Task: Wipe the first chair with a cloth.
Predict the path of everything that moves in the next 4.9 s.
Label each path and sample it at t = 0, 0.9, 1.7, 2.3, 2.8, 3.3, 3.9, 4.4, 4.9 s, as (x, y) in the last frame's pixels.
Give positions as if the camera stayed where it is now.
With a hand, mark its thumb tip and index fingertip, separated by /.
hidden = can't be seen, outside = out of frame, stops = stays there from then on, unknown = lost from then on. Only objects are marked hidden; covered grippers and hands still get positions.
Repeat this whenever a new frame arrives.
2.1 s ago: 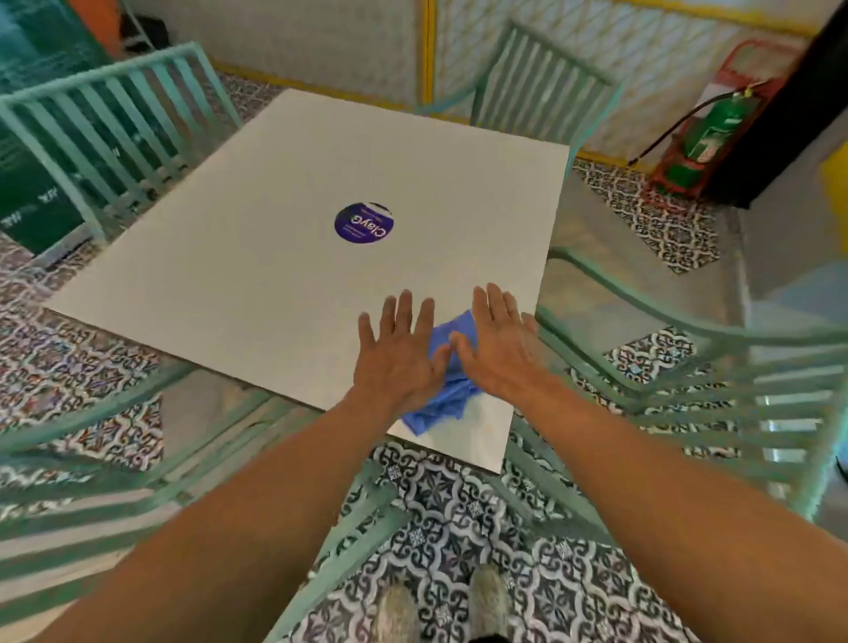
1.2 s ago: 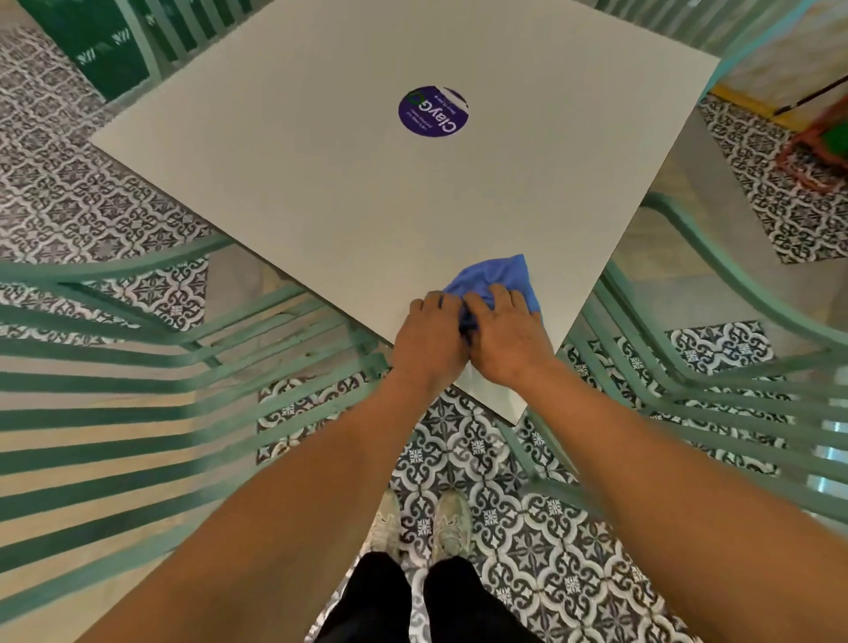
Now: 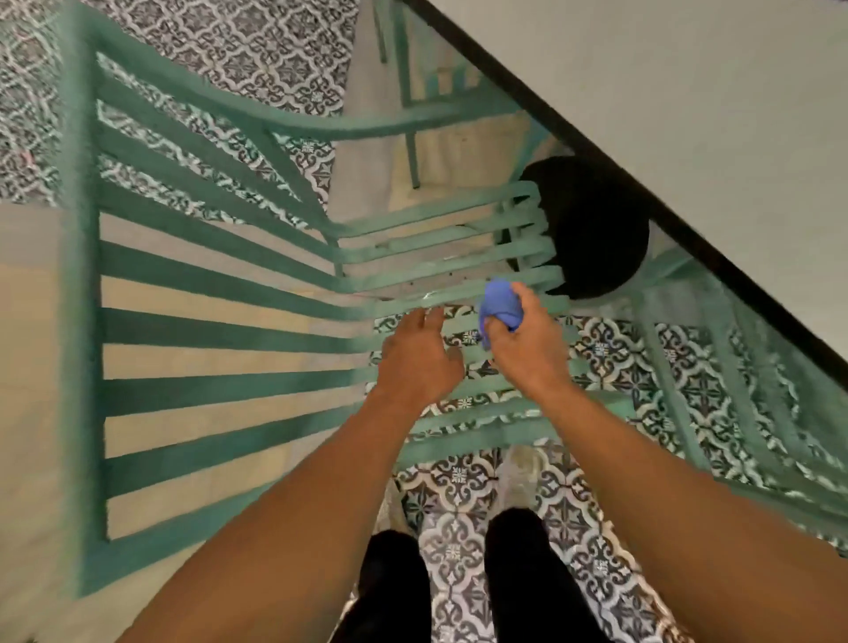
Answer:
blue cloth: (500, 308) (356, 249) (351, 246) (436, 253) (548, 263) (408, 320) (369, 378) (544, 344) (443, 371)
left hand: (455, 347)/(437, 305) (390, 336)/(367, 303) (388, 334)/(367, 305) (390, 333)/(366, 304) (388, 340)/(368, 309) (360, 357)/(348, 320) (354, 347)/(349, 332) stops
right hand: (494, 313)/(513, 279) (348, 272)/(339, 251) (348, 276)/(338, 258) (438, 281)/(431, 269) (545, 291)/(541, 275) (421, 344)/(402, 320) (380, 395)/(373, 394) (566, 366)/(558, 364) (450, 384)/(441, 376)

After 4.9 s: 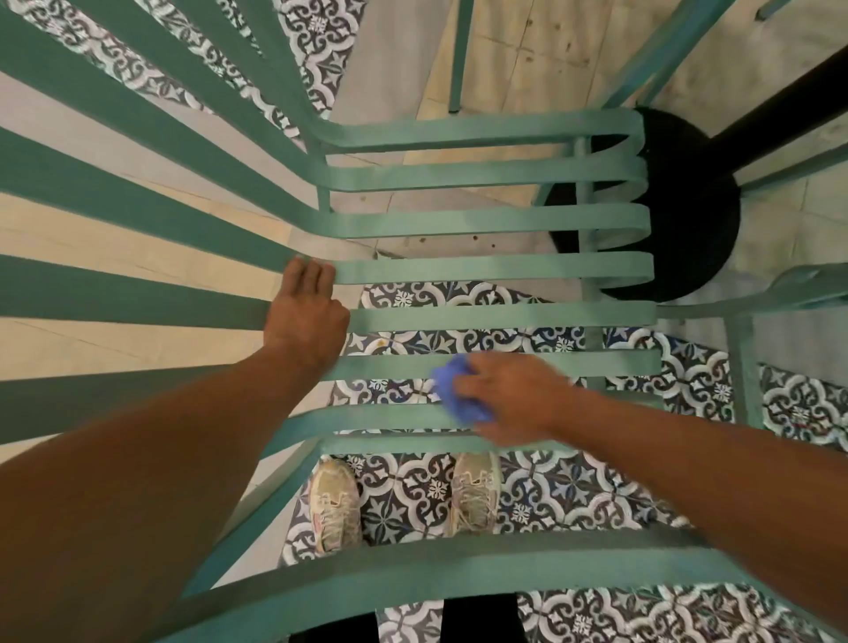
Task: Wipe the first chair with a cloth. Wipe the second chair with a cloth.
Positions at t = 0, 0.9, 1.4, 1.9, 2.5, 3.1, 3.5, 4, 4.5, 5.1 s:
blue cloth: (460, 390) (569, 291) (348, 211) (593, 179) (565, 172) (637, 468) outside outside outside outside
left hand: (334, 316)/(327, 298) (342, 318)/(336, 290) (340, 316)/(350, 264) (350, 322)/(359, 261) (347, 324)/(358, 265) (563, 441)/(581, 356) outside outside outside outside
right hand: (467, 413)/(454, 396) (571, 295)/(581, 274) (344, 247)/(331, 218) (566, 197)/(579, 178) (561, 208)/(557, 182) (671, 492)/(705, 436) outside outside outside outside

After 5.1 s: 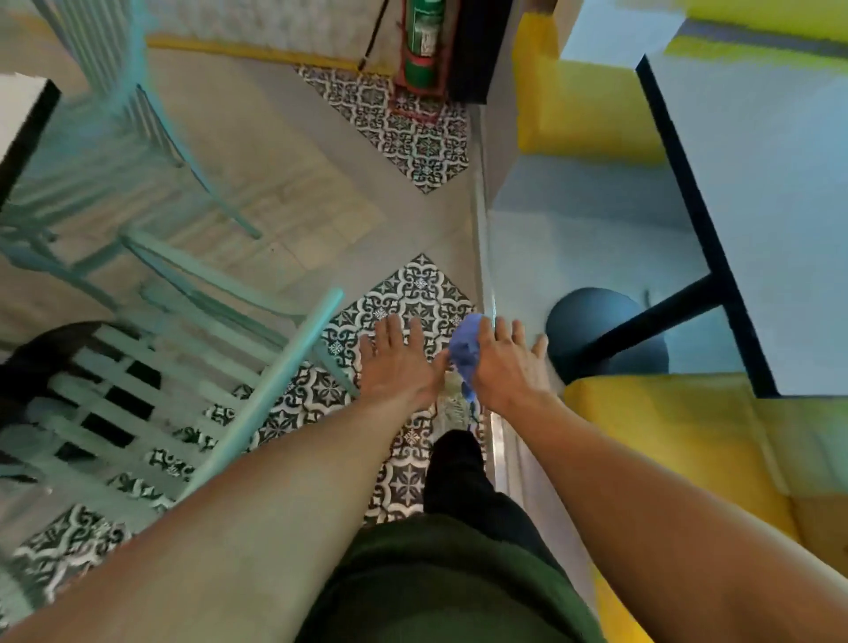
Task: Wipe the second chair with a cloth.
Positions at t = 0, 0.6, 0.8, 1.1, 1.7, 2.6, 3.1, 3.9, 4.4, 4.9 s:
blue cloth: (465, 347) (405, 157) (335, 150) (188, 176) (12, 406) (38, 413) (82, 382) (103, 336) (232, 355) (236, 386)
left hand: (444, 345)/(412, 312) (384, 164)/(341, 167) (317, 154)/(274, 167) (181, 193)/(146, 230) (188, 387)/(190, 424) (225, 384)/(220, 414) (228, 383)/(222, 415) (255, 384)/(233, 420) (258, 389)/(236, 420) (251, 387)/(236, 422)
right hand: (465, 357)/(486, 313) (423, 163)/(403, 130) (344, 147)/(323, 126) (187, 163)/(166, 168) (10, 395)/outside (73, 401)/(44, 418) (118, 356)/(99, 380) (133, 317)/(111, 339) (230, 319)/(244, 346) (264, 355)/(263, 384)

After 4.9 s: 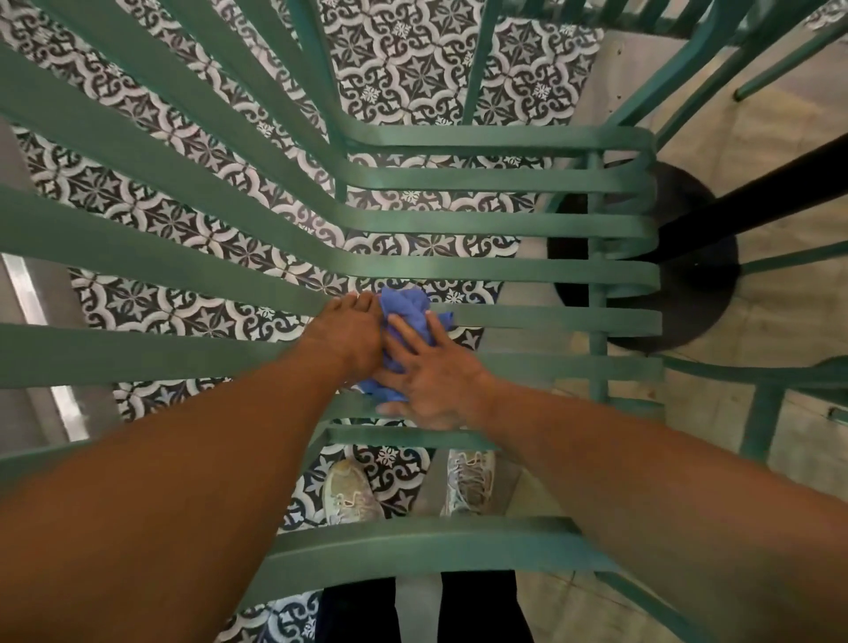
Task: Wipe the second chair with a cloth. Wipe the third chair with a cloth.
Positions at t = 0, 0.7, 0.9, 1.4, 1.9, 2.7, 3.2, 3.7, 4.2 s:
blue cloth: (404, 334) (440, 295) (456, 280) (494, 230) (578, 229) outside outside hidden hidden
left hand: (383, 344)/(379, 287) (388, 353)/(389, 297) (390, 356)/(378, 289) (392, 359)/(379, 282) (386, 358)/(378, 285) outside/(742, 511) outside unknown
right hand: (385, 404)/(369, 357) (337, 285)/(362, 255) (395, 295)/(393, 250) (444, 231)/(490, 189) (581, 268)/(580, 230) outside outside unknown

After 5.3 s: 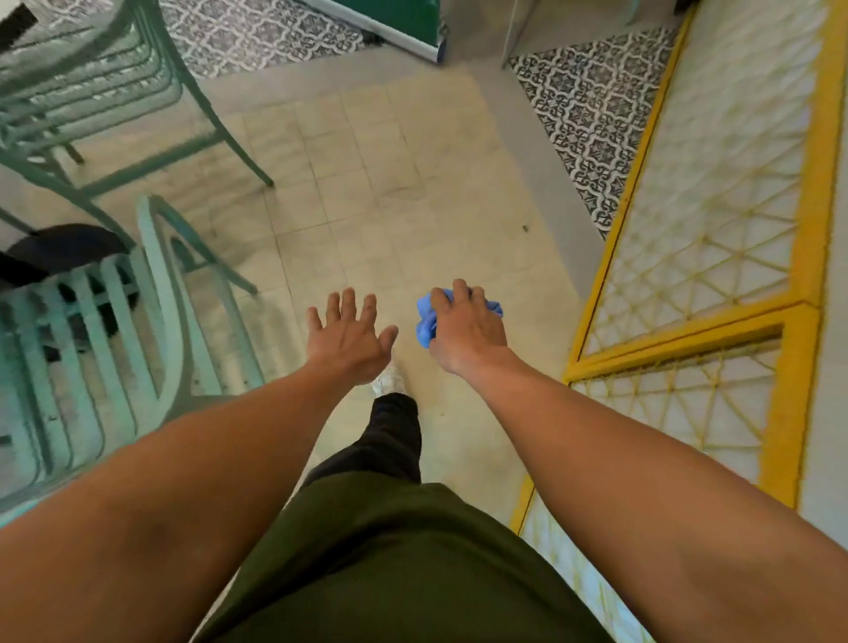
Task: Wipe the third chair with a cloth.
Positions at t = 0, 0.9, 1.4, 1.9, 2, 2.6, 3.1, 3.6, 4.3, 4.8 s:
blue cloth: (441, 316) (171, 164) (5, 297) outside (9, 373) (17, 281) (74, 387) (91, 377) (126, 380) (120, 273)
left hand: (391, 324)/(367, 290) (152, 180)/(122, 209) (71, 324)/(42, 355) (138, 373)/(113, 395) (137, 376)/(111, 398) (140, 376)/(112, 398) (141, 379)/(115, 400) (160, 382)/(123, 404) (103, 402)/(122, 402) (161, 380)/(120, 408)
right hand: (440, 334)/(441, 296) (187, 158)/(158, 165) (37, 287)/outside (8, 340)/outside (30, 389)/(8, 398) (27, 283)/(26, 284) (82, 387)/(69, 400) (91, 388)/(78, 388) (133, 378)/(116, 384) (134, 271)/(121, 279)

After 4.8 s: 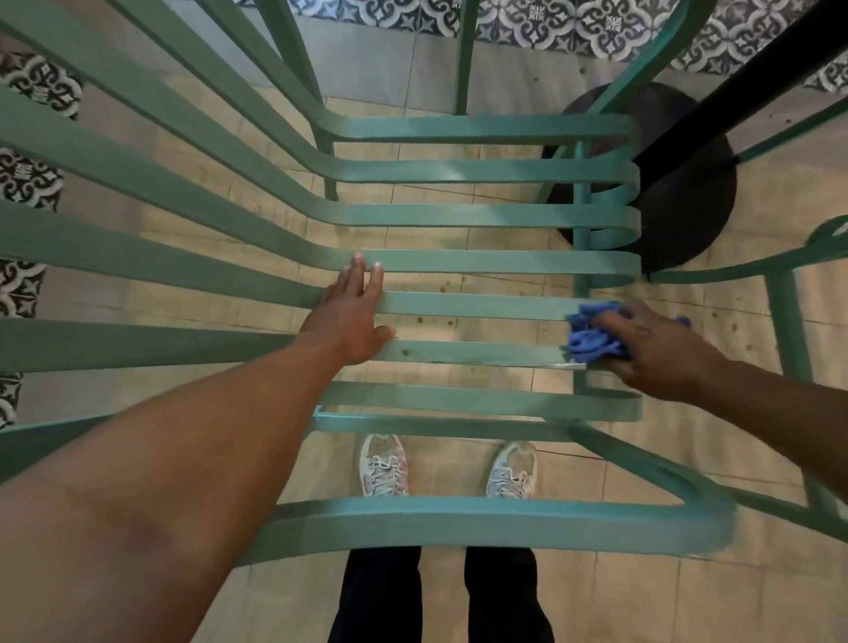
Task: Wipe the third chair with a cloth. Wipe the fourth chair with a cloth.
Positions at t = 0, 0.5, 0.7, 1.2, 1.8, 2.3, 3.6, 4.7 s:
blue cloth: (598, 333) (410, 377) (600, 374) (416, 312) (354, 235) (419, 178) outside outside
left hand: (392, 326)/(376, 259) (361, 315)/(375, 255) (364, 319)/(376, 257) (380, 278)/(375, 255) (388, 315)/(371, 271) (400, 316)/(364, 254) (795, 447)/(788, 339) outside
right hand: (591, 356)/(588, 327) (412, 405)/(393, 390) (602, 416)/(587, 409) (410, 322)/(409, 300) (349, 245)/(351, 222) (413, 151)/(430, 135) outside outside

